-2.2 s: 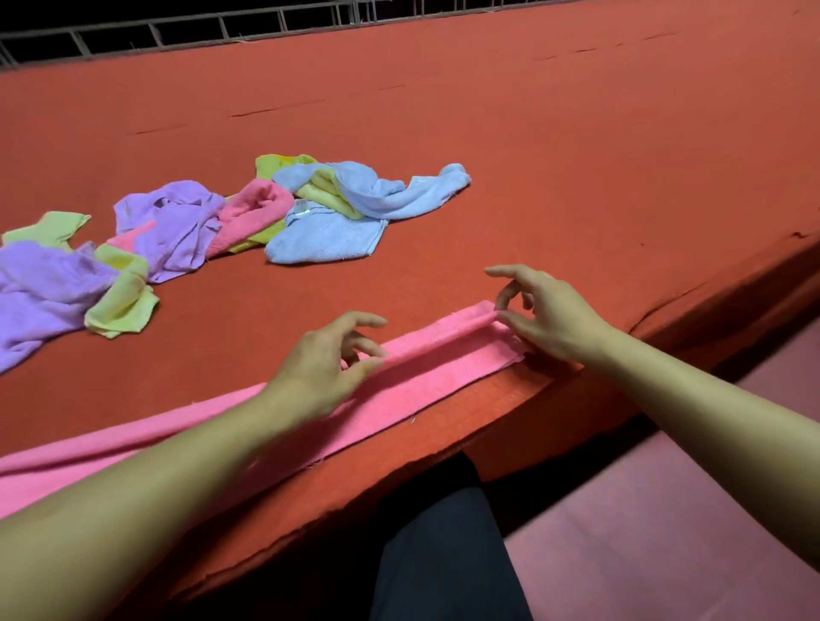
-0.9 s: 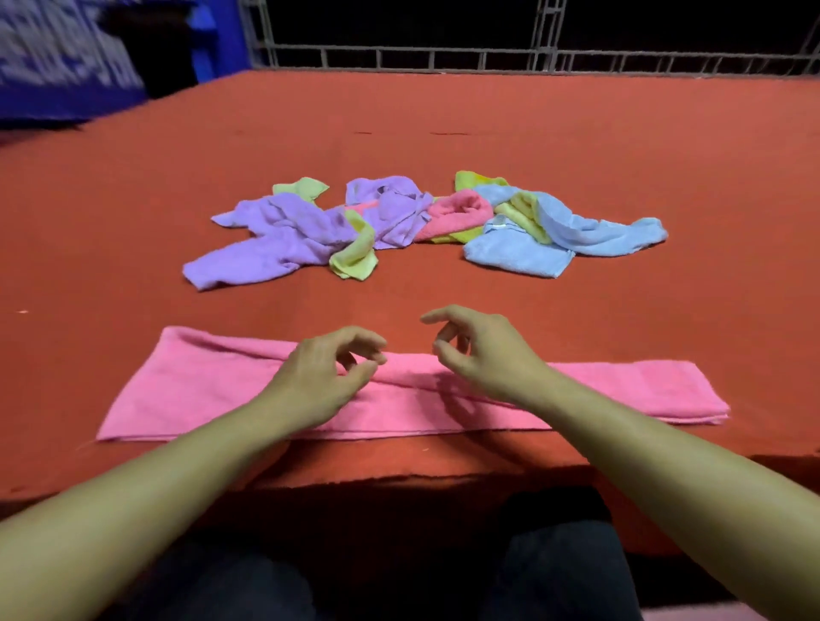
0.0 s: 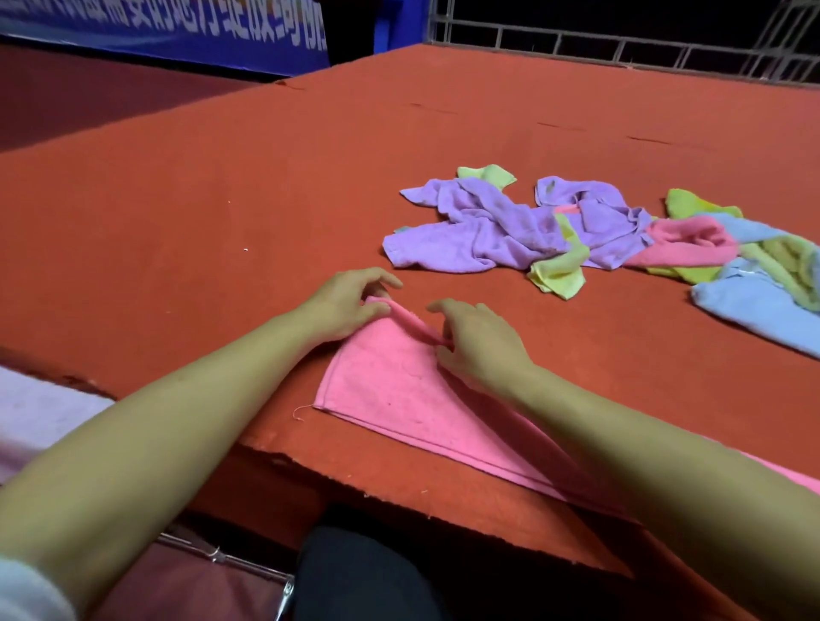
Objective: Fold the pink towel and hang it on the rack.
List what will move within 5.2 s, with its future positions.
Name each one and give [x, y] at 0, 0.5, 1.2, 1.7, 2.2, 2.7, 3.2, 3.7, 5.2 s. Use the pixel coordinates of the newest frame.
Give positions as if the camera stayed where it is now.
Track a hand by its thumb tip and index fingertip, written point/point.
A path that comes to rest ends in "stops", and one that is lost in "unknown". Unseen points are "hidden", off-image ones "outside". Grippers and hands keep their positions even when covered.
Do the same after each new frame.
pink towel: [545, 455] [604, 436] [626, 454] [570, 450] [647, 475] [681, 496] [624, 477] [624, 477] outside
left hand: [384, 310]/[398, 288] [327, 380]/[337, 354] [324, 413]/[335, 374] [535, 462]/[551, 437] [604, 470]/[617, 445] [641, 478]/[629, 457] [589, 458]/[570, 390] [546, 431]/[525, 376] outside
right hand: [439, 344]/[428, 303] [415, 408]/[391, 355] [420, 443]/[394, 388] [626, 506]/[613, 455] [748, 508]/[735, 466] [769, 528]/[758, 484] [667, 489]/[654, 423] [700, 490]/[687, 424] outside

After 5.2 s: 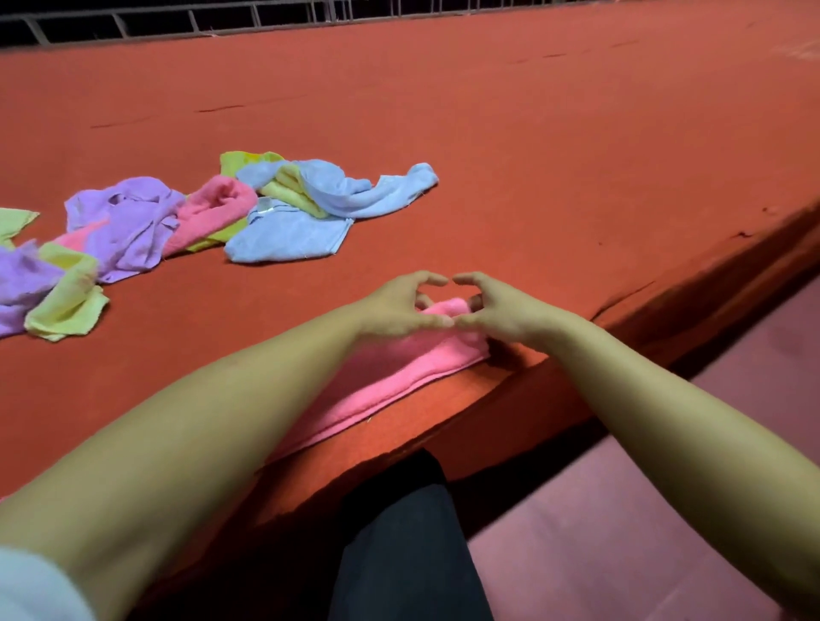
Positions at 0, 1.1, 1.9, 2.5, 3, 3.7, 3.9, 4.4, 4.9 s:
pink towel: [340, 397] [399, 365] [254, 412] outside outside outside outside stops
left hand: [452, 323]/[447, 282] [463, 297]/[463, 268] [310, 279]/[293, 246] outside outside outside outside outside outside
right hand: [450, 324]/[453, 282] [484, 307]/[501, 267] [354, 266]/[345, 211] outside outside outside [74, 484]/[84, 422] [110, 483]/[120, 423] [108, 484]/[118, 424]

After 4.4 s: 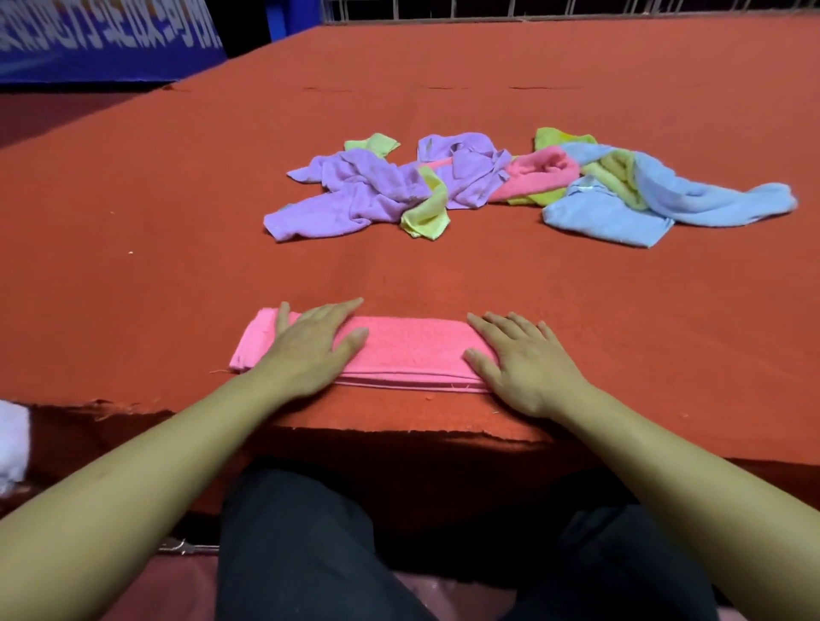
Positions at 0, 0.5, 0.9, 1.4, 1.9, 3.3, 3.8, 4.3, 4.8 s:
pink towel: [404, 351] [404, 351] [404, 351] [426, 326] [482, 326] hidden hidden hidden hidden
left hand: [366, 331]/[361, 300] [345, 338]/[333, 306] [492, 325]/[493, 301] [546, 325]/[536, 302] [474, 265]/[481, 228] unknown
right hand: [468, 349]/[471, 312] [469, 350]/[470, 312] [505, 323]/[501, 303] [574, 335]/[563, 304] [493, 255]/[477, 217] unknown

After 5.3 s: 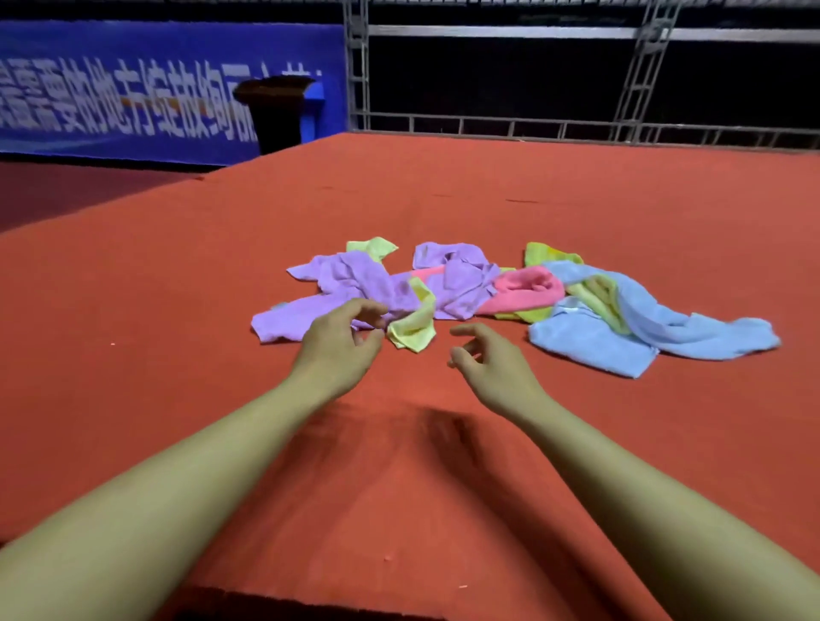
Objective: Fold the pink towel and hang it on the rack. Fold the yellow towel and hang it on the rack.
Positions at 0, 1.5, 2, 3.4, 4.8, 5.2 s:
pale yellow towel: [416, 318] [398, 356] [370, 400] [359, 259] [377, 366] [417, 426]
left hand: [376, 334]/[387, 315] [413, 390]/[391, 375] [363, 459]/[355, 410] [379, 121]/[379, 76] [267, 187]/[254, 147] [264, 300]/[288, 257]
right hand: [452, 353]/[447, 333] [413, 461]/[451, 401] [429, 439]/[434, 404] [406, 199]/[414, 125] [521, 269]/[513, 225] [593, 316]/[584, 257]

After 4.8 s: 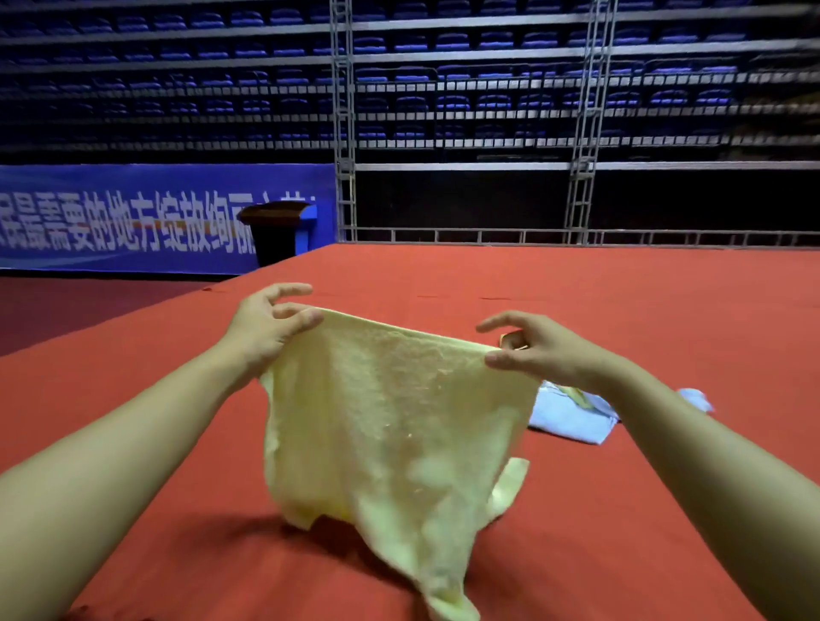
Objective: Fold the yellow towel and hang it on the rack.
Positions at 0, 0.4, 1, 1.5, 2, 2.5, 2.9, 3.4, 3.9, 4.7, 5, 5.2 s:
pale yellow towel: [397, 429] [427, 468] [420, 530] [376, 535] [376, 535] [403, 531] [382, 491] [380, 489] [396, 471] [371, 480] [397, 512] [401, 516]
purple towel: [348, 400] [348, 400] [348, 400] [352, 394] [391, 334] [404, 365] stops
left hand: [323, 315]/[314, 292] [329, 386]/[335, 358] [335, 430]/[331, 416] [348, 409]/[343, 383] [382, 337]/[370, 314] [325, 447]/[321, 428] [306, 400]/[300, 382] [279, 450]/[268, 439] [305, 512]/[293, 462] [277, 499]/[286, 478] [421, 450]/[440, 446] [487, 457]/[501, 447]
right hand: [485, 359]/[478, 331] [530, 386]/[521, 350] [437, 439]/[434, 419] [363, 417]/[374, 380] [406, 338]/[432, 305] [391, 451]/[394, 422] [382, 397]/[379, 378] [339, 447]/[338, 418] [332, 563]/[324, 513] [372, 546]/[366, 494] [526, 489]/[518, 454] [532, 501]/[528, 462]

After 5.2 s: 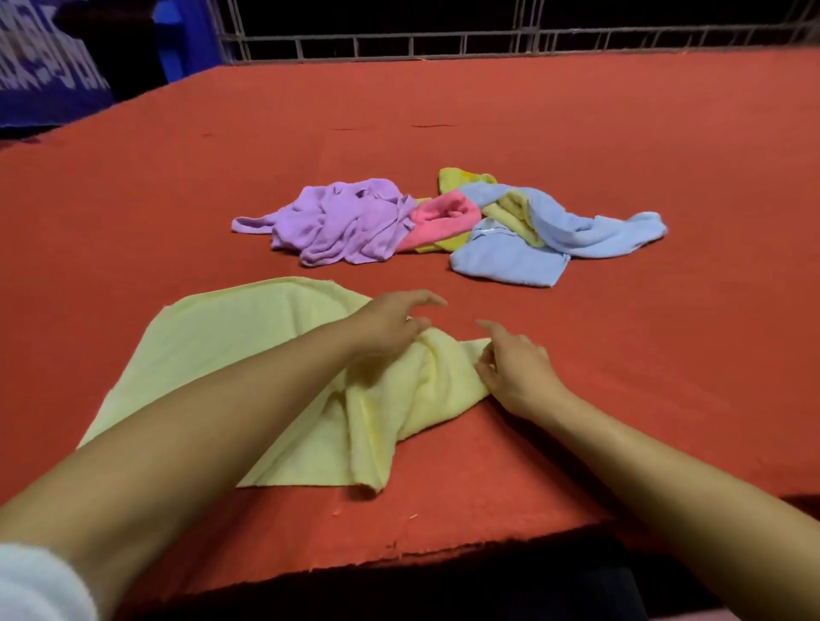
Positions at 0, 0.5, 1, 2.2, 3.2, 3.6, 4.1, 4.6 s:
pale yellow towel: [327, 403] [353, 392] [368, 384] [396, 380] [435, 364] [365, 353] [377, 350] [445, 419]
left hand: [427, 321]/[444, 307] [450, 323]/[462, 304] [482, 317]/[502, 291] [495, 291]/[503, 265] [513, 274]/[513, 255] [535, 387]/[537, 356] [607, 333]/[594, 309] [564, 324]/[567, 313]
right hand: [480, 362]/[475, 319] [570, 340]/[560, 306] [552, 353]/[555, 321] [570, 404]/[595, 321] [621, 298]/[669, 276] [588, 363]/[619, 326] [602, 349]/[622, 327] [661, 416]/[686, 372]

